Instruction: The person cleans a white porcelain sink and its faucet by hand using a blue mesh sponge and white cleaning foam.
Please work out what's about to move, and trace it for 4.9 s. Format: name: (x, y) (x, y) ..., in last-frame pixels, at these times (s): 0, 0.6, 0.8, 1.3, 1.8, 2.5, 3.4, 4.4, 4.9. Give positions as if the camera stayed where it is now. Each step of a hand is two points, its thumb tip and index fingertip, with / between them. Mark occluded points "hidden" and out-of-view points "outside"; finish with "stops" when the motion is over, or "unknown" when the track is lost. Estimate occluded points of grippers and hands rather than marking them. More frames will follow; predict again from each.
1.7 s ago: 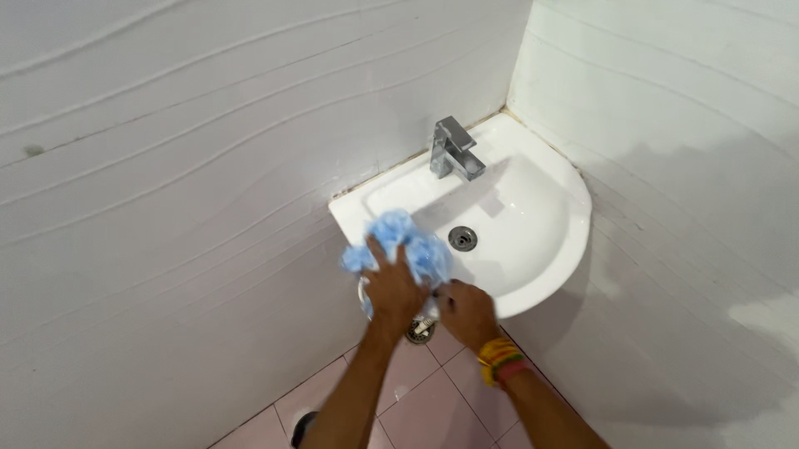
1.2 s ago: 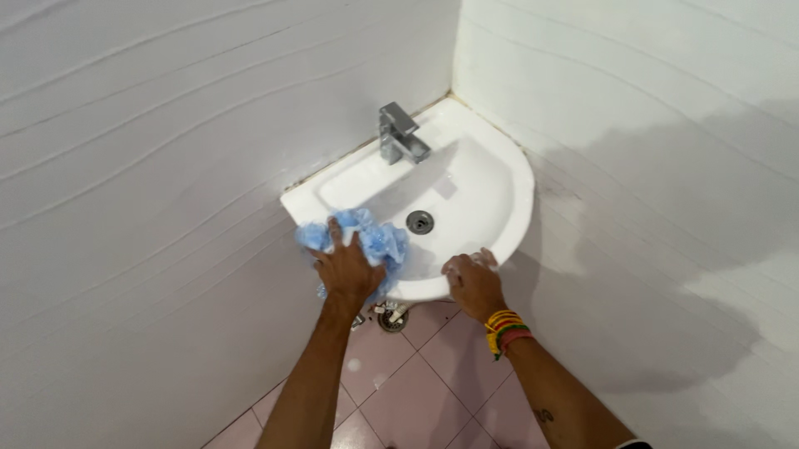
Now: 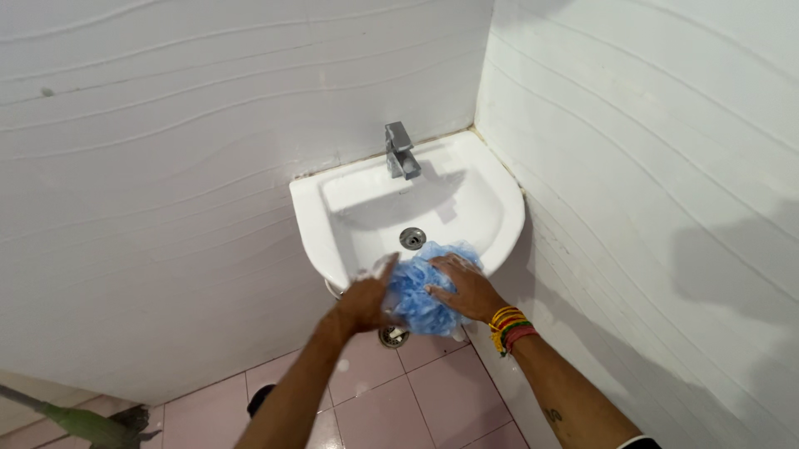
blue mesh sponge: (428, 289) (395, 287) (446, 266) (422, 269) (450, 254) (490, 220) (435, 281) (393, 285) (463, 220)
left hand: (405, 327)/(390, 256) (359, 293)/(364, 282) (359, 295)/(368, 283) (376, 296)/(375, 282) (409, 304)/(402, 287) (418, 301)/(418, 264) (346, 293)/(355, 268) (356, 306)/(353, 280) (362, 296)/(364, 258)
right hand: (428, 289)/(431, 260) (390, 312)/(388, 266) (456, 296)/(444, 256) (426, 300)/(419, 261) (438, 296)/(430, 265) (491, 233)/(470, 218) (425, 296)/(424, 283) (401, 275)/(390, 251) (458, 213)/(485, 195)

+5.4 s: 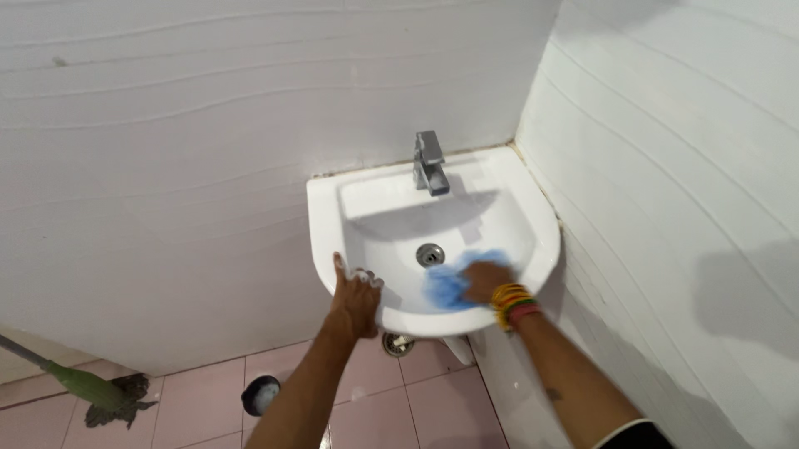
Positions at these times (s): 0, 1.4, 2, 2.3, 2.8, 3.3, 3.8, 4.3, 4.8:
blue mesh sponge: (459, 281) (430, 284) (397, 288) (468, 255) (374, 243) (485, 202) (359, 211) (469, 191) (434, 243)
left hand: (370, 333)/(372, 282) (355, 327)/(364, 301) (398, 305)/(380, 285) (346, 265)/(323, 215) (347, 227)/(326, 201) (345, 232)/(326, 205) stops
right hand: (452, 299)/(463, 285) (420, 302)/(413, 289) (400, 308)/(406, 283) (488, 266)/(476, 248) (365, 278)/(375, 242) (485, 213)/(507, 195) (368, 234)/(366, 211) (443, 219)/(456, 198) (435, 245)/(434, 230)

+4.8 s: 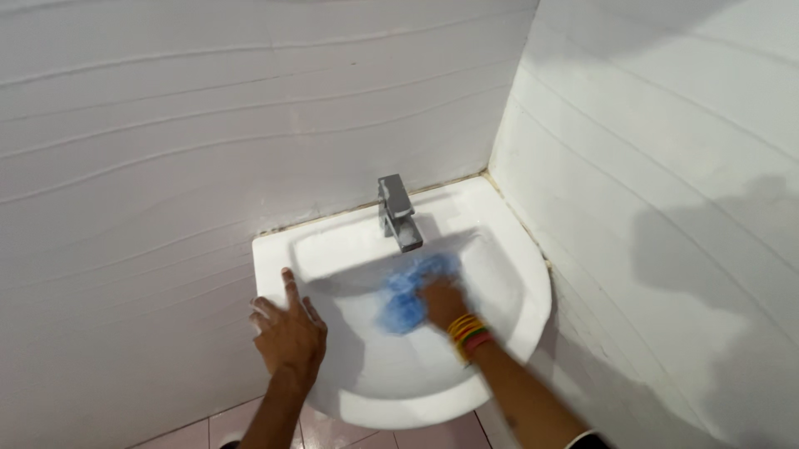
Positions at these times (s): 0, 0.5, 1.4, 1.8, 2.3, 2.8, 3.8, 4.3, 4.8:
blue mesh sponge: (416, 292) (368, 292) (364, 295) (360, 304) (438, 261) (464, 246) (351, 327) (429, 297) (420, 316)
left hand: (305, 299)/(281, 271) (302, 294)/(281, 266) (307, 291)/(288, 265) (306, 298)/(285, 269) (310, 295)/(284, 264) (307, 299)/(282, 267) (303, 306)/(285, 277) (305, 309)/(292, 284) (297, 315)/(286, 286)
right hand: (417, 295)/(415, 276) (348, 302)/(368, 297) (348, 311)/(365, 294) (372, 335)/(371, 319) (410, 276)/(439, 253) (473, 251)/(475, 246) (343, 366)/(374, 340) (399, 319)/(427, 301) (411, 339)/(432, 300)

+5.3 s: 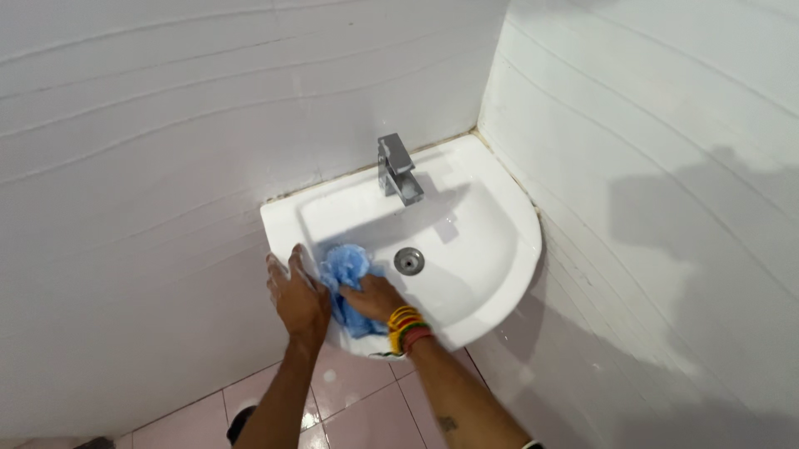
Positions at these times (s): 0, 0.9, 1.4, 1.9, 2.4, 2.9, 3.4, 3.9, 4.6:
blue mesh sponge: (351, 287) (393, 335) (463, 332) (492, 252) (491, 187) (471, 147) (468, 151) (429, 155) (465, 140)
left hand: (307, 275)/(295, 248) (345, 356)/(348, 335) (429, 362)/(421, 348) (485, 297)/(472, 263) (427, 245)/(418, 196) (424, 217)/(430, 185) (418, 220)/(431, 182) (423, 227)/(419, 196) (418, 218)/(428, 185)
right hand: (344, 323)/(354, 292) (393, 388)/(383, 341) (477, 383)/(473, 325) (507, 276)/(497, 243) (497, 210)/(488, 179) (445, 165)/(460, 141) (457, 171)/(482, 137) (411, 169)/(425, 148) (457, 171)/(463, 132)

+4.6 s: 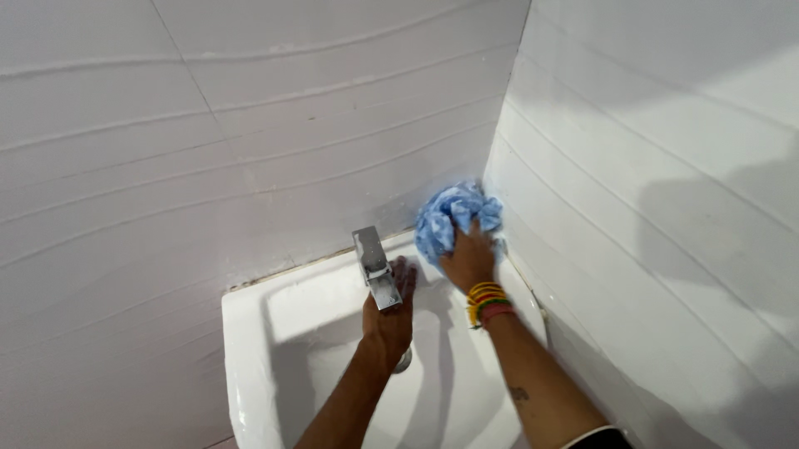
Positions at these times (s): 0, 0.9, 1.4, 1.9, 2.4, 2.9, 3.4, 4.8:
blue mesh sponge: (454, 221) (452, 239) (466, 223) (455, 234) (432, 244) (408, 276) (385, 264) (394, 291)
left hand: (398, 308)/(411, 270) (354, 324)/(357, 319) (351, 303)/(358, 273) (346, 289)/(349, 281) (345, 292)/(350, 282) (349, 277)/(360, 265) (354, 261)/(364, 236) (360, 238)/(353, 225)
right hand: (445, 255)/(452, 212) (456, 279)/(444, 249) (442, 257)/(461, 233) (420, 278)/(425, 236) (426, 286)/(432, 247) (408, 281)/(424, 257) (380, 282)/(385, 238) (400, 332)/(388, 279)

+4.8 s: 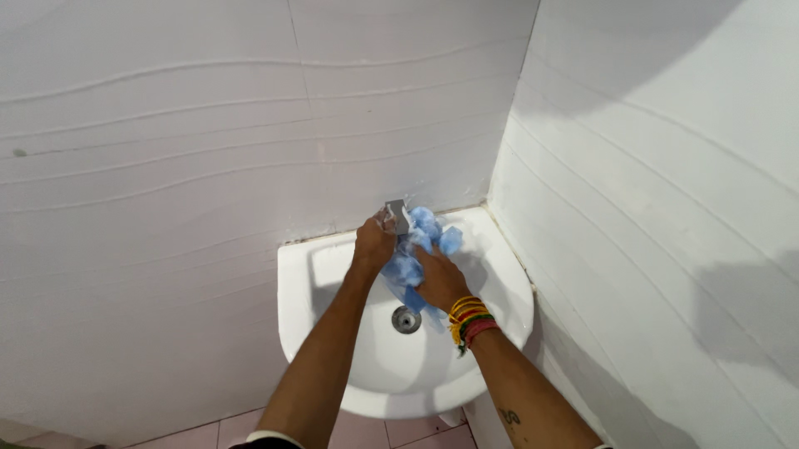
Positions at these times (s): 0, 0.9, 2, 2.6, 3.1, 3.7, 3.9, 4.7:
blue mesh sponge: (416, 256) (399, 315) (384, 240) (386, 239) (380, 259) (380, 256) (380, 262) (380, 270)
left hand: (392, 215)/(386, 208) (380, 313)/(385, 279) (381, 224)/(382, 214) (371, 230)/(378, 209) (376, 260)/(376, 236) (386, 276)/(379, 238) (389, 275)/(388, 258) (384, 269)/(384, 243)
right hand: (418, 288)/(412, 247) (407, 317)/(410, 282) (410, 266)/(415, 248) (404, 257)/(408, 251) (407, 255)/(407, 252) (407, 223)/(408, 215) (407, 223)/(410, 215) (415, 228)/(415, 227)

